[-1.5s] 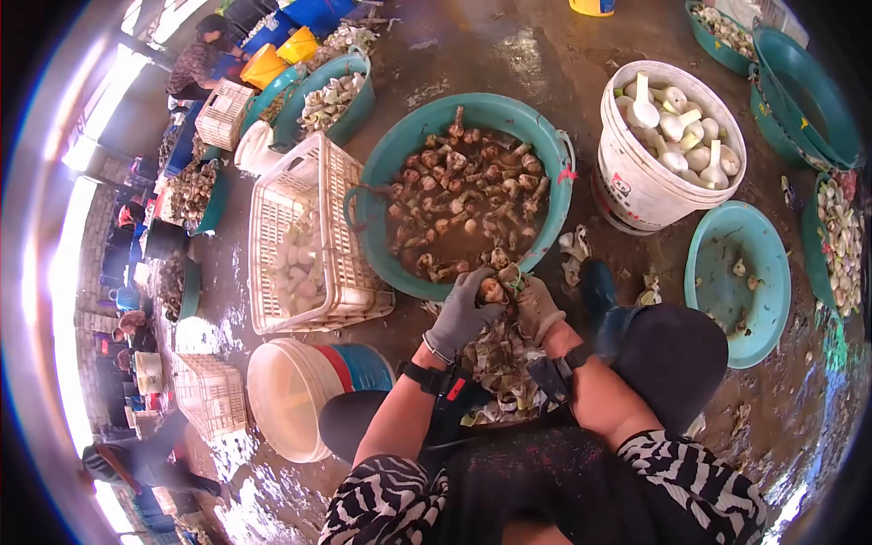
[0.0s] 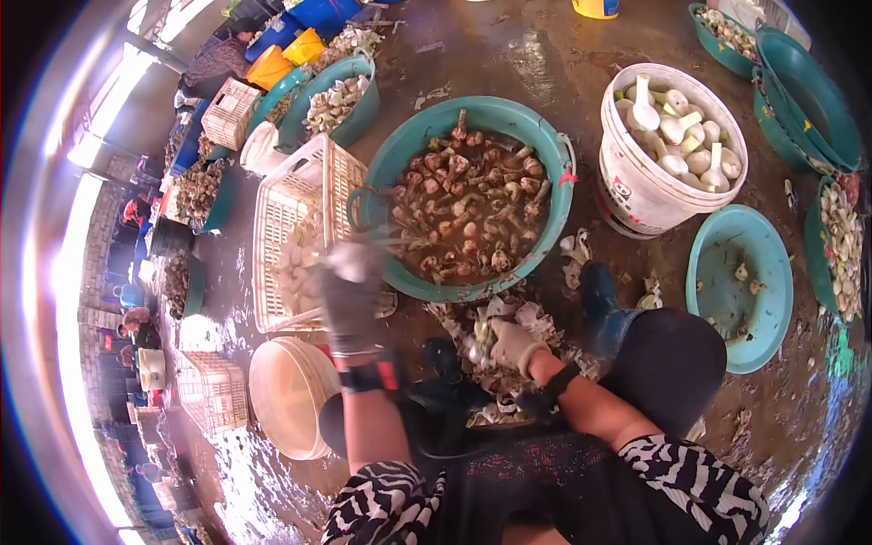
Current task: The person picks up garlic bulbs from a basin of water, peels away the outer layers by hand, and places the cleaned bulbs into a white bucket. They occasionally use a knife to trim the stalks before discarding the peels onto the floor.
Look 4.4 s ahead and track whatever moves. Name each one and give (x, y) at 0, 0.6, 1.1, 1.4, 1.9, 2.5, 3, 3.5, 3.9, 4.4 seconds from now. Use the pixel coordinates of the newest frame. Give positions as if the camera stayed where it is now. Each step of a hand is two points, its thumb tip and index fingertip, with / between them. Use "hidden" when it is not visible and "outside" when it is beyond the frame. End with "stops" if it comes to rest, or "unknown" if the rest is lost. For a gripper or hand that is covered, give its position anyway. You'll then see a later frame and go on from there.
garlic bulb with green stalk: (499, 260) (498, 253) (494, 294) (497, 310) (481, 307) (462, 297) (298, 242) hidden hidden hidden
garlic bulb with stalk: hidden hidden hidden hidden hidden hidden hidden (470, 225) (483, 276) (486, 304)
left hand: (332, 268)/(354, 247) (502, 263)/(498, 252) (496, 311)/(484, 278) (496, 322)/(485, 289) (478, 306)/(478, 296) (434, 278)/(460, 275) (371, 224)/(387, 220) (479, 225)/(476, 222) (489, 283)/(479, 260) (491, 316)/(481, 294)
right hand: (490, 346)/(492, 335) (495, 305)/(496, 295) (505, 285)/(497, 287) (502, 308)/(495, 306) (506, 304)/(494, 298) (502, 344)/(505, 333) (501, 311)/(497, 299) (499, 291)/(491, 273) (505, 274)/(497, 266) (498, 306)/(492, 300)

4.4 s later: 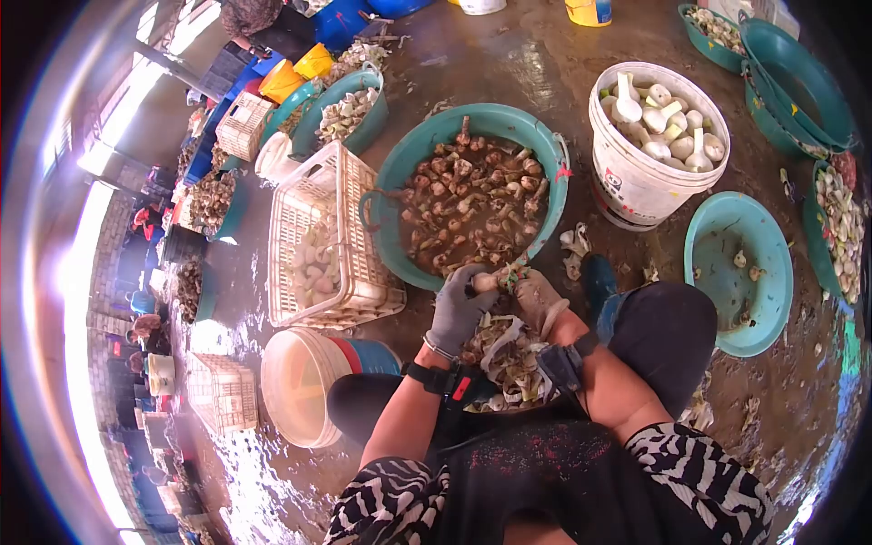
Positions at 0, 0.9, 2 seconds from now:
left hand: (491, 292)/(482, 272) (460, 272)/(472, 276) (505, 230)/(494, 215)
right hand: (497, 282)/(492, 278) (498, 306)/(498, 302) (497, 277)/(489, 265)

